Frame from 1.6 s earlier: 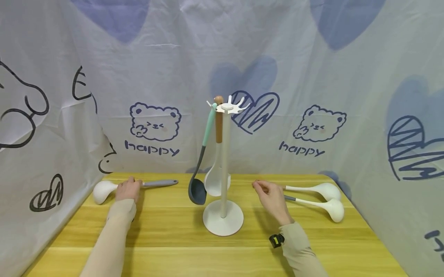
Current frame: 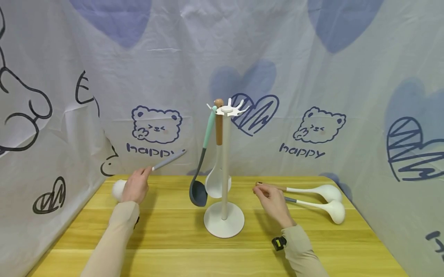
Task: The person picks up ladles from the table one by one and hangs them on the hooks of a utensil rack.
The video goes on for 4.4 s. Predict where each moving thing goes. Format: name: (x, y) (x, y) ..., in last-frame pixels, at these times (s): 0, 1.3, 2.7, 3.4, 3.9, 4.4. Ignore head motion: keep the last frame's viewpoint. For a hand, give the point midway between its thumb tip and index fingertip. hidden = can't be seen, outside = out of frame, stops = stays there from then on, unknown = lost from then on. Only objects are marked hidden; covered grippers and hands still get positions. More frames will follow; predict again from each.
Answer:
white ladle with light gray-blue handle: (151, 170) (155, 166) (163, 163) (169, 163) (175, 163) (178, 160)
left hand: (152, 172) (157, 166) (166, 163) (172, 163) (177, 163) (180, 160)
right hand: (250, 186) (253, 183) (243, 161) (240, 136) (244, 112) (234, 112)

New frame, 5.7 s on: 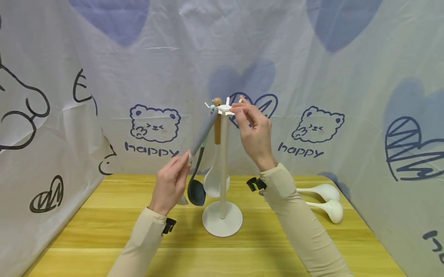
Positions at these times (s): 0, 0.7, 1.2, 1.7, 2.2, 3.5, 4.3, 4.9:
white ladle with light gray-blue handle: (190, 157) (197, 161) (198, 160) stops
left hand: (191, 158) (198, 165) (193, 167) (188, 166) (183, 166) stops
right hand: (232, 112) (232, 112) (233, 113) (247, 112) (252, 130) (250, 156) (255, 169) (266, 185)

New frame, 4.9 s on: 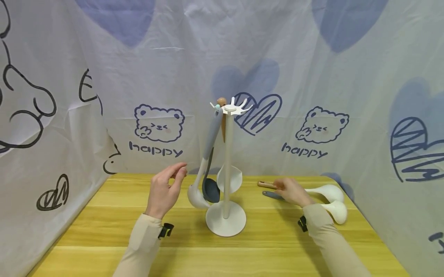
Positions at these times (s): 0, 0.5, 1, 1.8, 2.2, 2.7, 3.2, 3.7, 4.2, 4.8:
white ladle with dark gray handle: (304, 202) (302, 201) (301, 202) (300, 199) (295, 194) (288, 185) (276, 175) (267, 160) (260, 148) (256, 141)
right hand: (269, 185) (283, 195) (286, 196) (283, 192) (279, 187) (275, 176) (262, 166) (258, 150) (252, 139) (251, 132)

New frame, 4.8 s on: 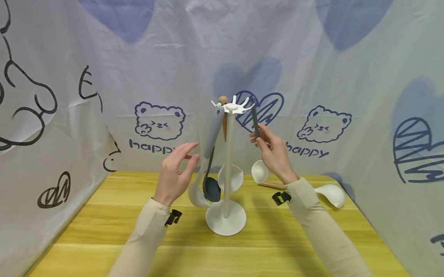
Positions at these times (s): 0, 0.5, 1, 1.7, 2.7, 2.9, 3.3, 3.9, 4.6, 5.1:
white ladle with dark gray handle: (259, 142) (260, 142) (262, 142) (263, 141) (264, 139) (264, 139) (265, 137) (267, 134) (273, 127) (278, 117)
left hand: (198, 151) (207, 122) (217, 108) (225, 104) (229, 106) stops
right hand: (252, 132) (254, 130) (255, 130) (256, 129) (256, 128) (257, 127) (257, 127) (258, 125) (263, 121) (268, 115)

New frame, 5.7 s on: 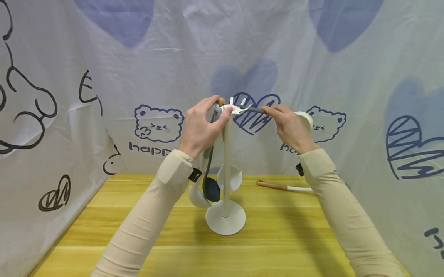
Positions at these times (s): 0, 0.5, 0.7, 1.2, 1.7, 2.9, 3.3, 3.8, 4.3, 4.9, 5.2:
white ladle with dark gray handle: (274, 114) (270, 123) (266, 128) (251, 143) (245, 148) (240, 151) stops
right hand: (263, 113) (257, 120) (254, 124) (244, 134) (239, 138) (238, 140) (238, 142) (242, 147) (249, 154) (260, 162) (266, 166)

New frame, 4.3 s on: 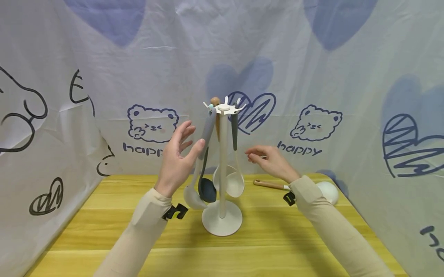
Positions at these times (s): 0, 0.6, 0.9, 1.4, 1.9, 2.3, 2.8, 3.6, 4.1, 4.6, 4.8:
white ladle with wooden handle: (287, 188) (287, 188) (287, 188) (287, 188) (287, 188) (290, 188) (290, 188) (291, 192) (292, 187) (289, 180) (287, 177)
left hand: (198, 131) (186, 150) (188, 156) (187, 162) (187, 165) (188, 167) (186, 165) (185, 165) (187, 165) stops
right hand: (245, 154) (256, 162) (262, 166) (268, 175) (277, 181) (280, 182) (282, 185) (280, 189) (279, 184) (277, 174) (276, 171)

